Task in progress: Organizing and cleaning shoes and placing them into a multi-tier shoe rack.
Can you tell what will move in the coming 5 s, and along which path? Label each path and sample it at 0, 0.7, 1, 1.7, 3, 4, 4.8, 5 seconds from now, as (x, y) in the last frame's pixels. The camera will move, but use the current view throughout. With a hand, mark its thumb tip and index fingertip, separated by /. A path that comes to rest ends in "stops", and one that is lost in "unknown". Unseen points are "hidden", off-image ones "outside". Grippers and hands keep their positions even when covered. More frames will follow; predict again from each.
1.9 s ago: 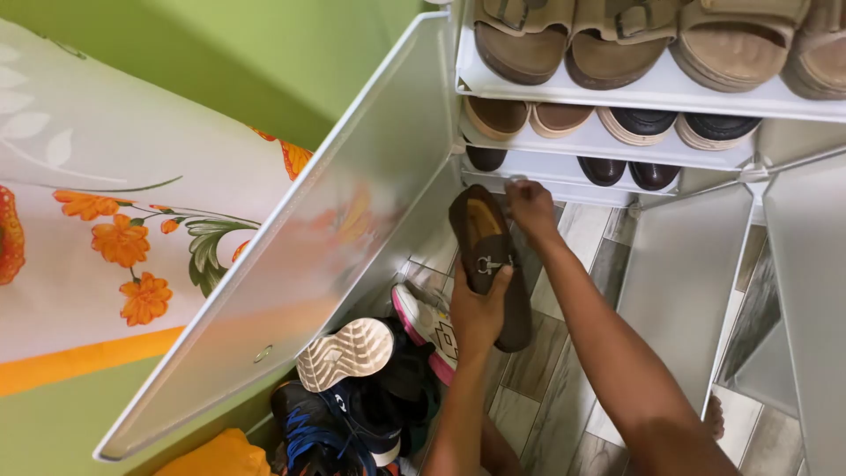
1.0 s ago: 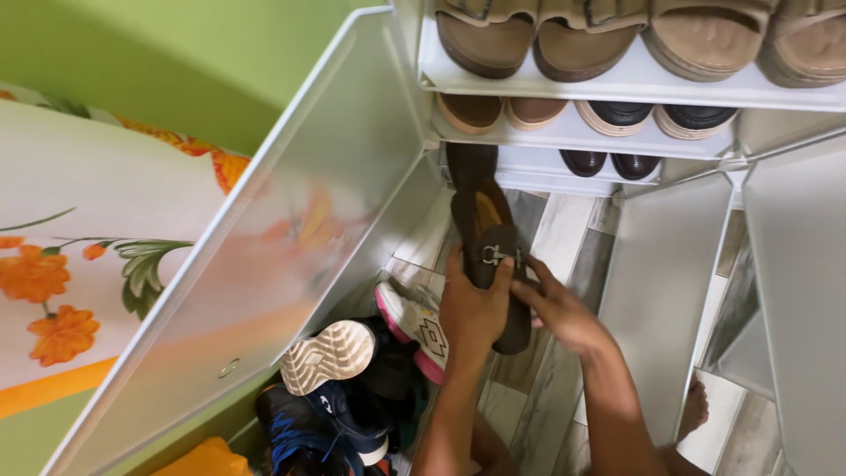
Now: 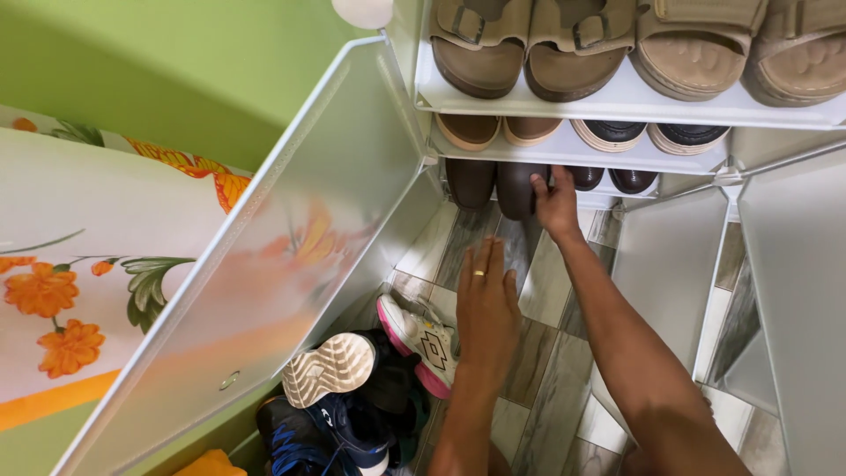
dark brown loafer with metal buckle: (521, 188) (516, 165) (514, 164) (511, 161) (522, 199) stops
dark brown loafer: (471, 181) (461, 165) (461, 164) (462, 159) (461, 206) stops
black sneaker with cream sole: (329, 370) (329, 370) (329, 370) (329, 370) (355, 420) outside outside outside
left hand: (512, 271)/(498, 240) (512, 265)/(494, 244) (507, 263)/(486, 237) (502, 260)/(481, 236) (305, 429)/(303, 386) outside outside outside
right hand: (531, 177)/(547, 156) (479, 189)/(474, 159) (485, 180)/(478, 149) (481, 184)/(474, 147) (375, 432)/(406, 361) outside outside outside

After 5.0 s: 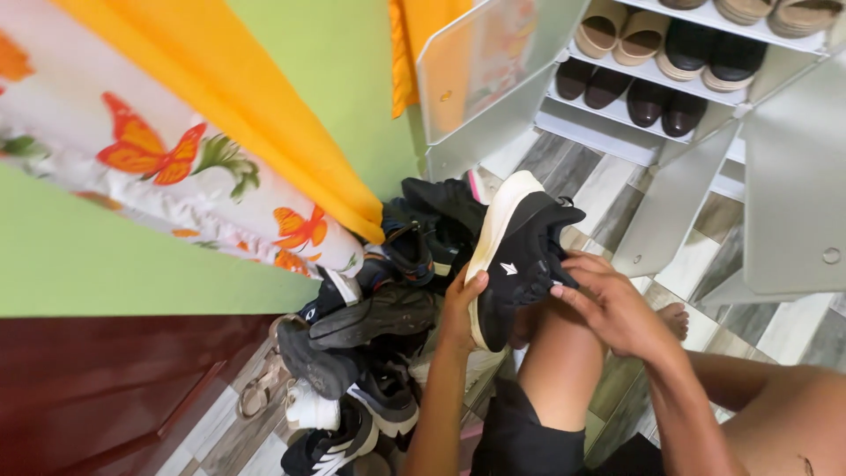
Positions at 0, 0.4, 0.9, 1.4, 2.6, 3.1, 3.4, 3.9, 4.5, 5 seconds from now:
black sneaker with cream sole: (524, 258) (561, 295) (567, 314) (556, 314) (386, 291) (381, 302) (376, 292) (388, 277) (399, 280) (401, 275)
black sneaker with cream sole: (336, 291) (336, 291) (336, 291) (336, 291) (336, 291) (336, 291) (336, 291) (336, 291) (336, 291) (309, 275)
dark gray-soled shoe: (315, 360) (315, 360) (315, 360) (315, 360) (315, 360) (304, 308) (312, 297) (348, 319) (324, 348) (327, 341)
left hand: (483, 274)/(490, 255) (549, 302)/(532, 244) (554, 291)/(556, 276) (524, 299)/(543, 282) (352, 349)/(349, 335) (355, 335)/(319, 325) (339, 308)/(305, 329) (354, 348)/(356, 356) (368, 323)/(328, 308) (353, 277)/(313, 283)
right hand: (556, 294)/(553, 279) (595, 300)/(587, 277) (583, 357)/(582, 292) (581, 307)/(582, 287) (402, 316)/(406, 299) (394, 318)/(398, 306) (392, 309)/(394, 298) (415, 301)/(404, 286) (414, 300)/(410, 289) (416, 293)/(413, 279)

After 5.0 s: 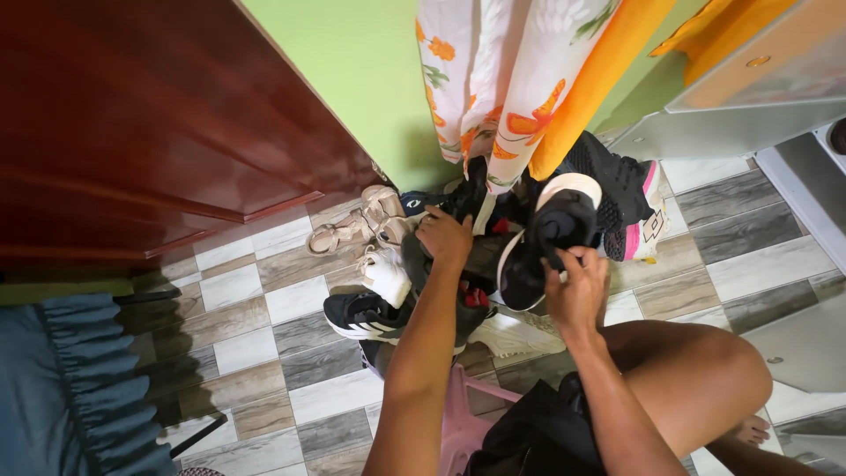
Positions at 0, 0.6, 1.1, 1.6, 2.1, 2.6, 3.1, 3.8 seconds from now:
black sneaker with cream sole: (549, 241) (541, 227) (666, 257) outside outside outside outside (820, 204)
black sneaker with cream sole: (472, 198) (429, 197) (533, 318) outside outside outside outside (818, 139)
left hand: (469, 218)/(429, 205) (419, 218)/(403, 216) (512, 293)/(528, 274) (790, 240)/(797, 235) outside/(825, 228) (790, 222)/(771, 211) (779, 224)/(764, 218) (774, 201)/(749, 201)
right hand: (549, 264)/(555, 250) (536, 246)/(552, 238) (665, 252)/(672, 253) outside outside (799, 259)/(835, 239) (824, 251)/(840, 226) (807, 265)/(813, 254)

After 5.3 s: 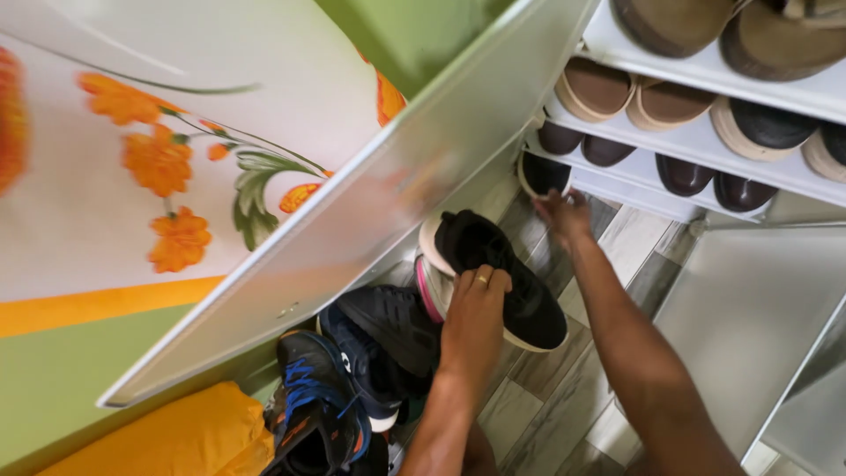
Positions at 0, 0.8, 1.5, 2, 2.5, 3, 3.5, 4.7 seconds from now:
black sneaker with cream sole: (543, 172) (523, 155) (531, 155) stops
black sneaker with cream sole: (496, 278) (492, 270) (494, 276) (501, 291) (521, 303) (518, 293) (537, 298) (538, 287)
left hand: (494, 302)/(505, 290) (491, 290)/(502, 282) (490, 292)/(503, 282) (504, 300)/(521, 285) (534, 345)/(534, 295) (525, 328)/(530, 293) (543, 348)/(529, 302) (510, 315)/(535, 306)
right hand: (553, 194)/(566, 186) (528, 170)/(545, 161) (531, 180)/(542, 162) (532, 313)/(522, 276) (545, 329)/(546, 313) (549, 339)/(549, 318) (567, 326)/(560, 312) (567, 346)/(559, 331)

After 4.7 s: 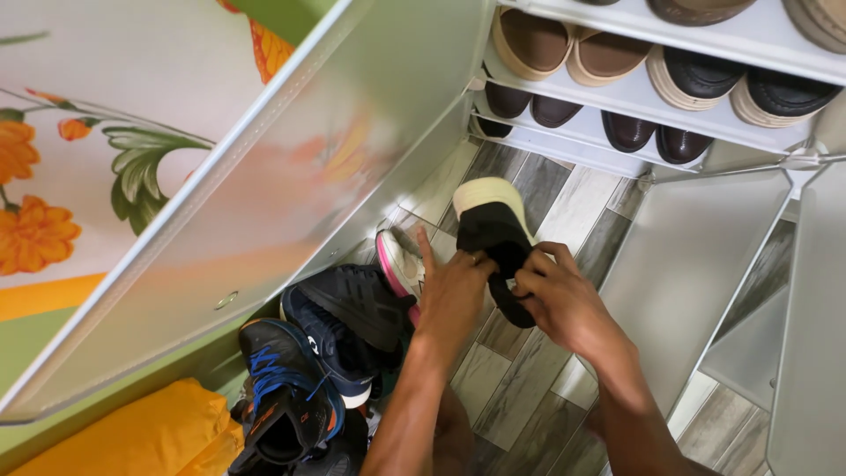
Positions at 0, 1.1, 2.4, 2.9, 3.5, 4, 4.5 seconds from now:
black sneaker with cream sole: (498, 251) (507, 238) (552, 143) (548, 140) (545, 137) (567, 126) (567, 126)
left hand: (473, 279)/(497, 271) (493, 272)/(502, 242) (511, 248)/(513, 208) (508, 246)/(510, 207) (505, 243)/(504, 207) (469, 263)/(487, 207) (458, 270)/(465, 225)
right hand: (528, 306)/(518, 292) (542, 283)/(553, 251) (552, 144)/(576, 127) (546, 140)/(560, 125) (542, 136)/(551, 131) (539, 181)/(559, 165) (446, 267)/(446, 264)

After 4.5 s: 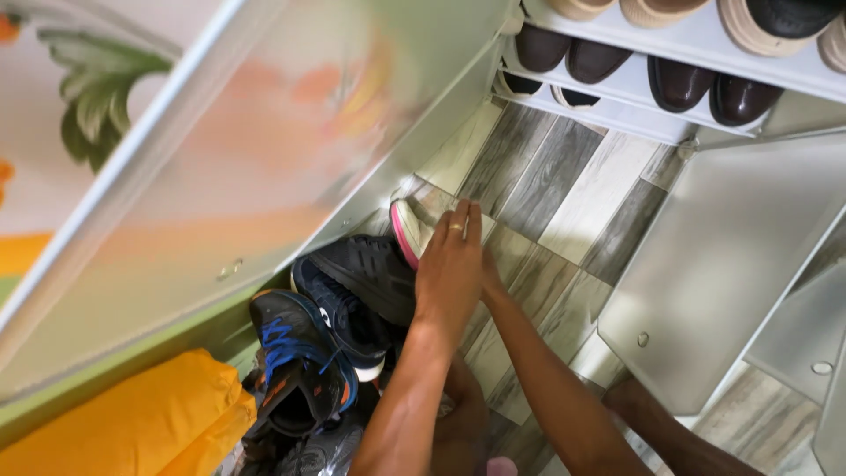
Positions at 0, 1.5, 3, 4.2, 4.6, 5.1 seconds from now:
all-black Adidas sneaker: (366, 275) outside outside outside outside outside
left hand: (463, 255)/(472, 206) outside outside outside outside outside
right hand: (452, 252)/(452, 249) outside outside outside outside outside

